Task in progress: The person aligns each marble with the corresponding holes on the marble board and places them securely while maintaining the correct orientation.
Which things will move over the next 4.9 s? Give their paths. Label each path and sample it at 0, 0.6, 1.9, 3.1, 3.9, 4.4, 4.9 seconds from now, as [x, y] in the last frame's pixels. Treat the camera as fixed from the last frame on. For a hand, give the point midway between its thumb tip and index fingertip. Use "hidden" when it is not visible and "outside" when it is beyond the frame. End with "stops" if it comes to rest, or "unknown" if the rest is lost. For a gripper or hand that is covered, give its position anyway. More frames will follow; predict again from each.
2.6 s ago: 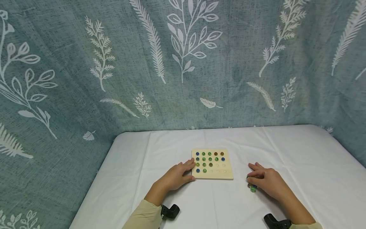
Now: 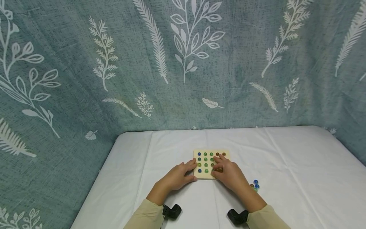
blue glass marble: [256, 182] [256, 182] [256, 182] [257, 182] [257, 180] [253, 169] [231, 161]
right hand: [214, 168] [215, 168] [255, 175] [255, 179] [255, 177] [252, 166] [233, 160]

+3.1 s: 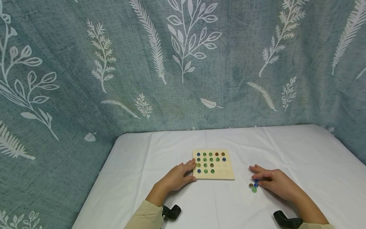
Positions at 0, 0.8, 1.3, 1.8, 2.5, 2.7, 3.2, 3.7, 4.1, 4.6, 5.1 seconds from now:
blue glass marble: [256, 181] [256, 179] [252, 168] [229, 161] [219, 163] stops
right hand: [254, 178] [254, 176] [251, 166] [231, 159] [222, 162] [221, 162] [222, 163] [222, 162] [233, 159] [251, 163] [255, 176]

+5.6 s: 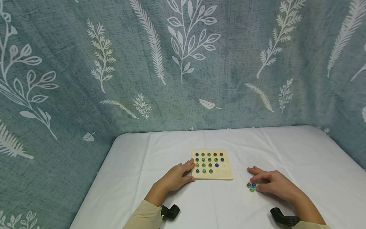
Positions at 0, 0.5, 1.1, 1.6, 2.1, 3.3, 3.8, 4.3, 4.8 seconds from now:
blue glass marble: [253, 185] [253, 185] [253, 185] [253, 183] [240, 163] [223, 164] stops
right hand: [253, 181] [252, 183] [252, 183] [251, 181] [240, 161] [226, 163] unknown

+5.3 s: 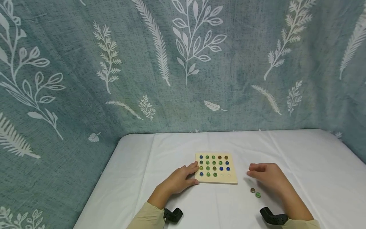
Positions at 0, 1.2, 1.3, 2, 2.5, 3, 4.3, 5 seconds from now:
amber glass marble: [253, 190] [251, 189] [251, 188] [244, 179] [229, 173] [223, 173] stops
right hand: [248, 169] [253, 188] [252, 188] [244, 178] [231, 170] [224, 172] [225, 173] [249, 173]

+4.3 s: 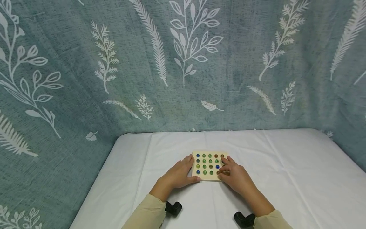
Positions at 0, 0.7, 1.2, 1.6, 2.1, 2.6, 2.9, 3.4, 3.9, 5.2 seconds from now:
light green glass marble: hidden [252, 191] [252, 191] [252, 191] [252, 191] [249, 188] [237, 175] [226, 172] stops
right hand: [221, 172] [244, 171] [252, 183] [253, 186] [252, 188] [247, 185] [236, 173] [226, 169] stops

